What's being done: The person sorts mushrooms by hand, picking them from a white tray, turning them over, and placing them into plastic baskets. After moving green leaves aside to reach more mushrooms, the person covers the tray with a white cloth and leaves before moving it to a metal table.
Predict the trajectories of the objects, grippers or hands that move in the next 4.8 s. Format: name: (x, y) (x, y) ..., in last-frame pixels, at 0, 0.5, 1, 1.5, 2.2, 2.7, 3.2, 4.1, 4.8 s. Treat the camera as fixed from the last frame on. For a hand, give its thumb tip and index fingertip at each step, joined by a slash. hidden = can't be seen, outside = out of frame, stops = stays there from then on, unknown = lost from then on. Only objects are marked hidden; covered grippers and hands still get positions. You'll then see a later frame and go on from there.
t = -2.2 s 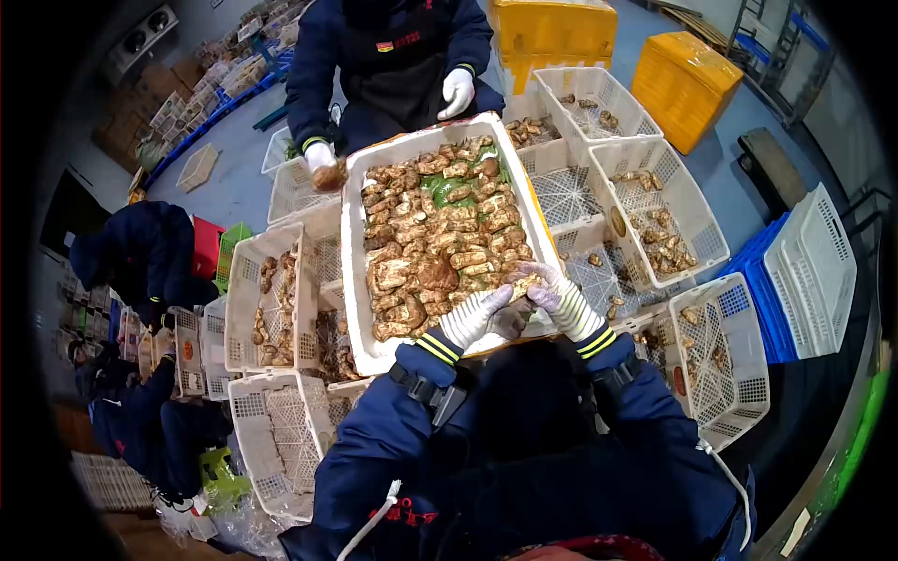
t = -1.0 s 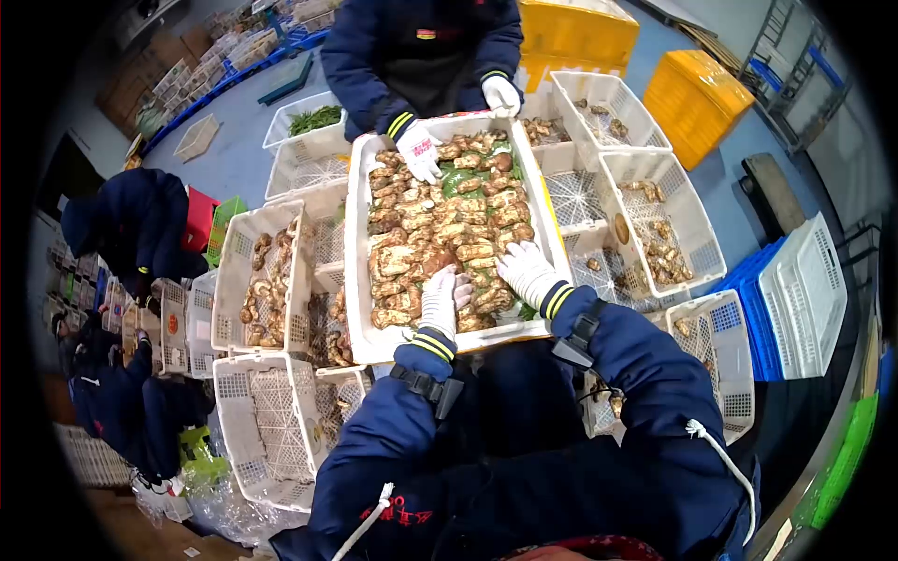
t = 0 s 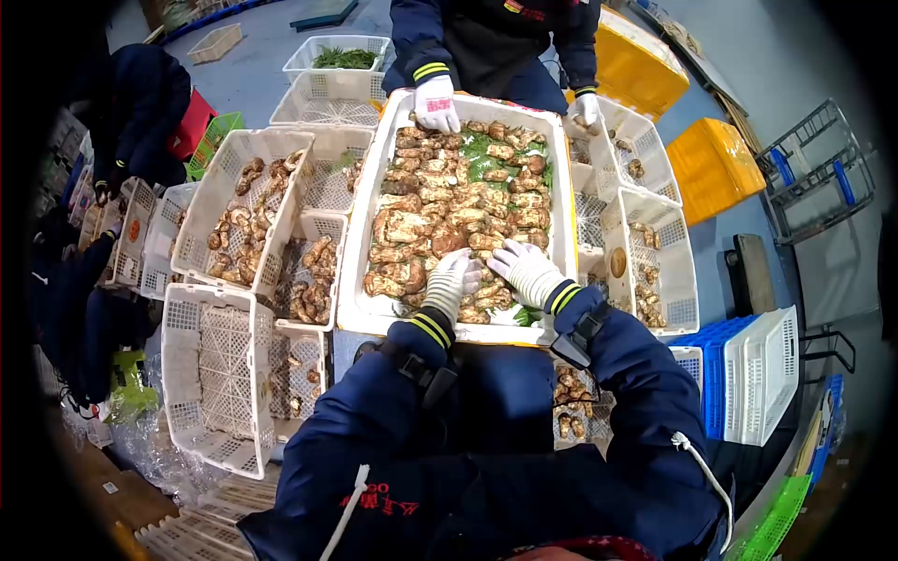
brown-capped mushroom: hidden hidden hidden hidden hidden (493, 255) (486, 275) (489, 268) (602, 274)
left hand: (464, 255)/(468, 250) (468, 255)/(472, 252) (468, 255)/(474, 252) (468, 255)/(472, 252) (467, 255)/(472, 251) (472, 252)/(478, 243) (471, 255)/(479, 251) (472, 257)/(492, 256) (461, 250)/(472, 248)
right hand: (515, 288)/(493, 259) (539, 235)/(547, 199) (515, 289)/(491, 246) (515, 281)/(495, 253) (513, 278)/(508, 237) (508, 259)/(505, 239) (512, 266)/(495, 275) (499, 274)/(499, 264) (621, 281)/(589, 279)

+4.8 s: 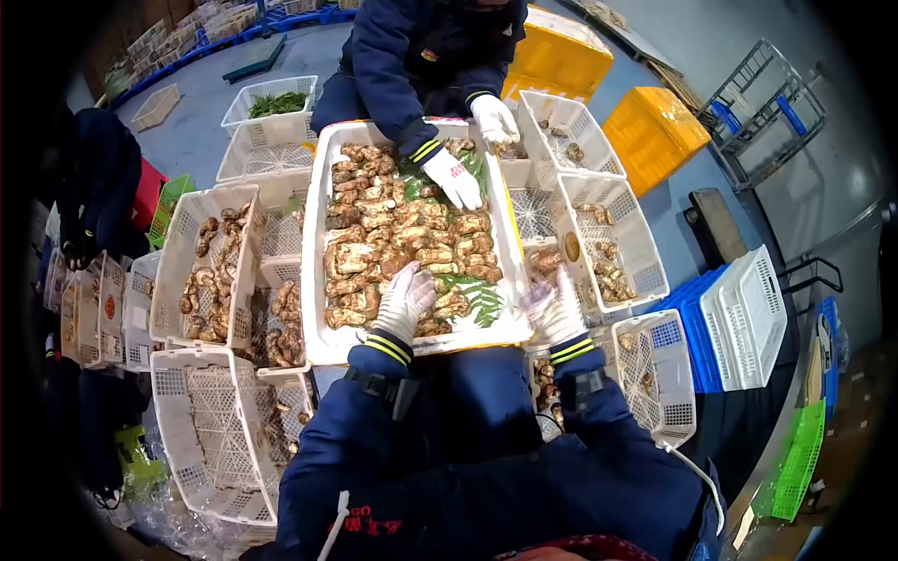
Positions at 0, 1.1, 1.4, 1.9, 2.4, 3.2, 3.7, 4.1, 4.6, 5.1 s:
slender tan mushroom: hidden (457, 290) (455, 268) (442, 291) (431, 292) (433, 290) (243, 264) hidden hidden hidden
slender tan mushroom: hidden hidden hidden hidden hidden hidden hidden hidden (417, 292) (315, 292)
left hand: (405, 268)/(417, 264) (430, 276)/(428, 270) (447, 283)/(459, 305) (440, 302)/(419, 300) (440, 305)/(414, 299) (438, 301)/(420, 307) (244, 276)/(270, 282) (268, 266)/(281, 264) (411, 300)/(419, 309) (324, 299)/(334, 287)
right hand: (565, 263)/(533, 269) (466, 300)/(472, 276) (461, 283)/(454, 252) (455, 290)/(458, 268) (442, 275)/(435, 269) (445, 271)/(442, 264) (454, 305)/(452, 290) (444, 306)/(448, 300) (438, 277)/(433, 280) (447, 272)/(445, 261)

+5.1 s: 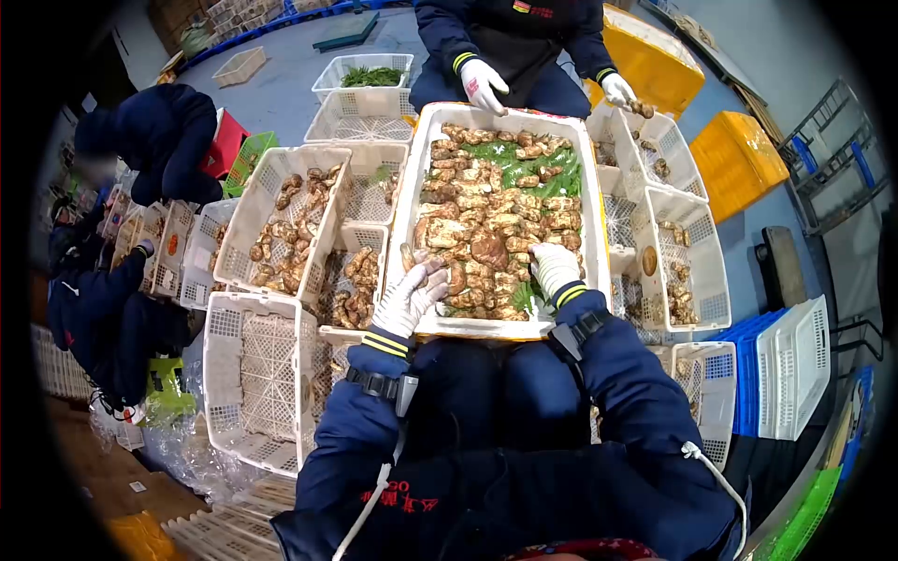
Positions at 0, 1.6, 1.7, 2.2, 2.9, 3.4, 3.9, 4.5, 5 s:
small brown mushroom: hidden (376, 315) (388, 308) (488, 300) (491, 282) hidden hidden hidden hidden
stubby tan mushroom: hidden hidden hidden hidden hidden (528, 275) (521, 279) (501, 298) (438, 289)
left hand: (417, 266)/(428, 257) (359, 297)/(372, 291) (370, 290)/(380, 282) (486, 274)/(497, 273) (513, 284)/(512, 273) (488, 276)/(486, 266) (497, 279)/(497, 271) (494, 273)/(498, 270) (430, 292)/(430, 280)
right hand: (535, 262)/(535, 252) (539, 258)/(551, 243) (551, 251)/(558, 245) (577, 265)/(569, 257) (517, 297)/(522, 277) (521, 294)/(541, 250) (523, 288)/(527, 265) (531, 279)/(524, 261) (547, 263)/(538, 254)

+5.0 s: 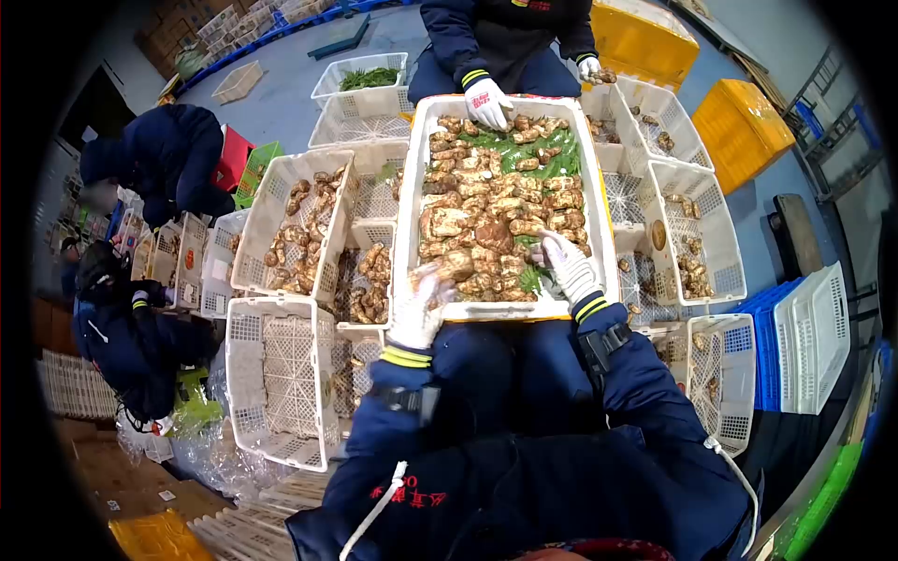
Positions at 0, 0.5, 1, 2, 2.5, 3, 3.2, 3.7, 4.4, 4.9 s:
stubby tan mushroom: (441, 275) (365, 367) (349, 362) (317, 406) (385, 352) (423, 356) (444, 358) (485, 361) (382, 358) (386, 352)
left hand: (432, 278)/(433, 266) (358, 368)/(354, 361) (330, 364)/(339, 354) (292, 390)/(298, 372) (351, 331)/(368, 311) (408, 346)/(411, 320) (477, 320)/(483, 300) (471, 336)/(487, 323) (361, 336)/(382, 322) (366, 338)/(384, 328)
right hand: (546, 242)/(538, 234) (538, 248)/(534, 242) (540, 246)/(534, 243) (546, 247)/(543, 238) (555, 251)/(550, 240) (570, 249)/(564, 237) (581, 294)/(576, 268) (608, 361)/(612, 334) (533, 340)/(546, 303) (540, 336)/(542, 307)

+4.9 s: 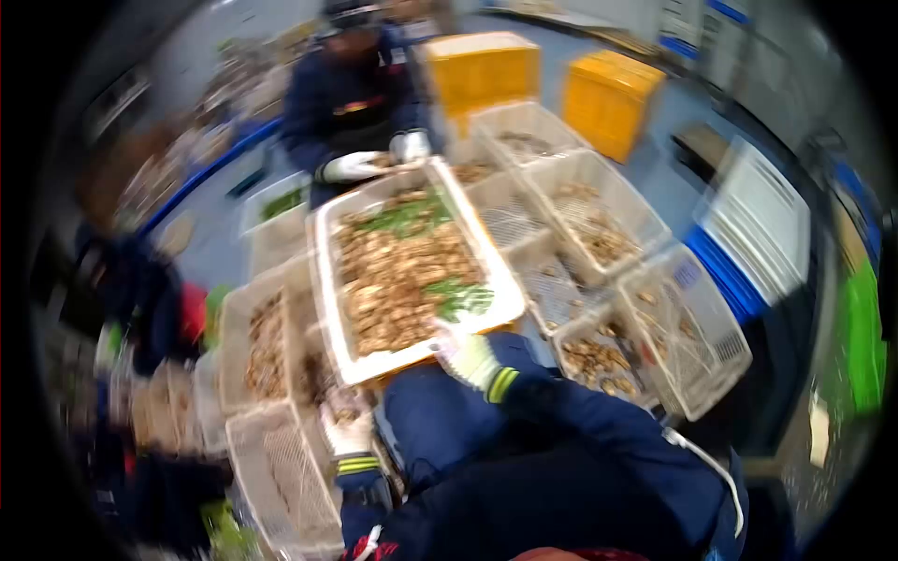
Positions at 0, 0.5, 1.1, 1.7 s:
stubby tan mushroom: (345, 411) (353, 414) (362, 411) (357, 426)
left hand: (326, 404)/(336, 392) (328, 407)/(340, 394) (341, 407)/(349, 397) (334, 418)/(339, 410)
right hand: (438, 345)/(432, 323) (436, 334)/(428, 323) (434, 335)/(427, 326) (424, 341)/(415, 334)

